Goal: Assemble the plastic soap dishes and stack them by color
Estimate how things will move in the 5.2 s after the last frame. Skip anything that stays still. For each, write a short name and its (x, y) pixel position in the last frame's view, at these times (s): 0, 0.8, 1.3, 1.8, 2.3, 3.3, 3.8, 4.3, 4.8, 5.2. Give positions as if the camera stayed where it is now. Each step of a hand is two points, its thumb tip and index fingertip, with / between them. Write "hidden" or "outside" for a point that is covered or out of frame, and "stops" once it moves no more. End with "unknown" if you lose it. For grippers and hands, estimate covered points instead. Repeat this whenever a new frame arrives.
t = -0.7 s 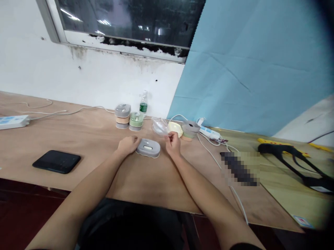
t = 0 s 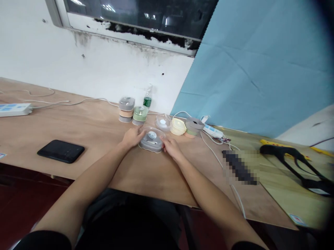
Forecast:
gray soap dish: (151, 144) (151, 143) (150, 140) (151, 139) (144, 132) (140, 109) stops
clear plastic lid: (152, 136) (151, 139) (150, 137) (151, 136) (145, 129) (141, 105) stops
cream soap dish base: (178, 125) (178, 125) (178, 125) (178, 125) (178, 125) (178, 125) (175, 125) (177, 126) (152, 126) (151, 140)
left hand: (145, 131)/(143, 126) (145, 133)/(144, 135) (144, 131)/(144, 134) (144, 128)/(144, 132) (145, 126)/(144, 125) (131, 117)/(139, 120) (148, 137)/(147, 133) (148, 138)/(148, 134) (143, 127)/(138, 117) (145, 137)/(143, 133)
right hand: (160, 136)/(162, 148) (159, 138)/(162, 149) (159, 140)/(162, 137) (154, 148)/(157, 132) (145, 142)/(151, 128) (140, 113)/(148, 102) (163, 128)/(169, 118) (178, 129)/(177, 128) (159, 134)/(159, 134) (183, 129)/(183, 128)

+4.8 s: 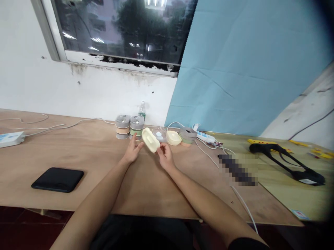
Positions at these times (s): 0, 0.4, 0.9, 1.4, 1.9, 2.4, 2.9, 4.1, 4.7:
cream soap dish base: (150, 140) (151, 154) (150, 157) (150, 157) (148, 159) (148, 159) hidden hidden hidden
gray slotted soap dish tray: (188, 133) (188, 133) (188, 134) (190, 129) (155, 140) (150, 149) (149, 154) stops
left hand: (142, 143)/(136, 133) (145, 152)/(143, 148) (140, 154)/(143, 147) (141, 154)/(143, 147) (140, 141)/(136, 134) (144, 145)/(143, 140) (141, 151)/(140, 152) (143, 149)/(138, 155) (144, 150)/(139, 157)
right hand: (158, 148)/(158, 147) (180, 140)/(179, 138) (189, 136)/(197, 130) (193, 137)/(194, 136) (170, 145)/(167, 147) (160, 147)/(160, 145) (157, 151)/(155, 152) (172, 142)/(172, 140) (158, 150)/(156, 151)

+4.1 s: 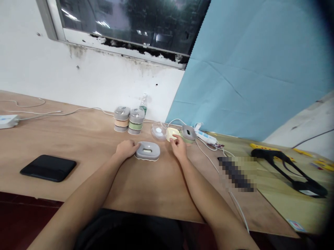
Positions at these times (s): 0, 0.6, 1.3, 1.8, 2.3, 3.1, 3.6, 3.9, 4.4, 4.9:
clear plastic lid: (159, 130) (159, 130) (158, 130) (160, 131) (159, 132) (155, 132) (150, 139) (150, 147) (150, 147) (144, 145)
left hand: (140, 143)/(134, 150) (141, 145)/(135, 151) (142, 143)/(135, 150) (142, 143)/(135, 150) (142, 143)/(136, 150) (139, 138)/(136, 138) (141, 138)/(139, 130) (144, 143)/(142, 140) (144, 142)/(142, 147) (145, 143)/(144, 137)
right hand: (171, 139)/(172, 137) (156, 146)/(153, 147) (165, 137)/(163, 133) (163, 140)/(167, 137) (164, 140)/(164, 138) (165, 141)/(167, 138) (158, 146)/(163, 135) (158, 145)/(159, 145) (158, 144)/(157, 145) (150, 153)/(153, 140)

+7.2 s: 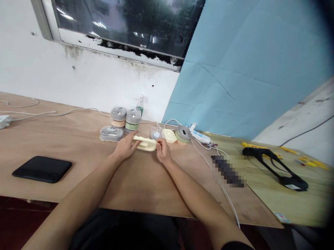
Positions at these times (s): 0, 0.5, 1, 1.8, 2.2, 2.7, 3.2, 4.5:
cream soap dish base: (145, 143) (144, 158) (144, 158) (145, 153) (144, 157) (144, 157) hidden hidden
gray slotted soap dish tray: (183, 132) (183, 132) (184, 132) (175, 125) (147, 143) (145, 149) (144, 152) (144, 154)
clear plastic lid: (156, 133) (156, 133) (156, 133) (156, 133) (156, 133) (156, 133) (156, 133) (148, 139)
left hand: (139, 141)/(138, 130) (137, 150)/(141, 145) (141, 150)/(142, 147) (135, 148)/(139, 144) (141, 142)/(139, 131) (140, 142)/(141, 140) (138, 145)/(138, 142) (141, 140)/(136, 128)
right hand: (157, 144)/(156, 142) (165, 139)/(165, 138) (189, 137)/(194, 133) (179, 138)/(181, 135) (163, 142)/(160, 139) (155, 144)/(153, 140) (153, 146)/(151, 145) (159, 143)/(158, 147)

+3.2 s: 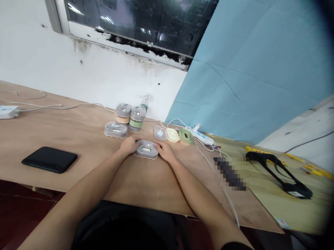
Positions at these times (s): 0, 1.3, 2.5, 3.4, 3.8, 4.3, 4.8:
gray slotted soap dish tray: (147, 149) (147, 152) (148, 148) (140, 138) (139, 136) stops
clear plastic lid: (159, 132) (152, 137) (149, 145) (140, 135) (139, 133) stops
left hand: (141, 143)/(141, 140) (145, 138)/(140, 125) (147, 146)/(142, 136) (138, 143)/(138, 132) (137, 141)/(136, 130) (137, 141)/(136, 130) (146, 144)/(147, 138)
right hand: (156, 144)/(154, 143) (162, 141)/(161, 146) (157, 143)/(156, 143) (159, 143)/(159, 138) (174, 138)/(174, 136) (170, 138)/(170, 136) (168, 141)/(168, 137)

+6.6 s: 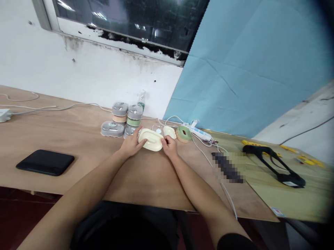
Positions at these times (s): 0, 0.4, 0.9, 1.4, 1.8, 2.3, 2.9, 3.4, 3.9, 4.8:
cream soap dish base: (151, 140) (151, 151) (150, 156) (147, 157) (147, 157) (147, 157) hidden hidden hidden hidden
green slotted soap dish tray: (184, 132) (184, 132) (183, 132) (169, 134) (152, 136) (151, 151) (148, 153) stops
left hand: (146, 140)/(142, 128) (144, 145)/(144, 141) (142, 150)/(143, 147) (145, 141)/(143, 131) (143, 137)/(142, 126) (145, 142)/(142, 147) (142, 144)/(139, 147) (143, 145)/(139, 148) (144, 145)/(140, 148) (141, 145)/(140, 146)
right hand: (162, 139)/(163, 143) (168, 135)/(168, 139) (182, 138)/(186, 135) unknown

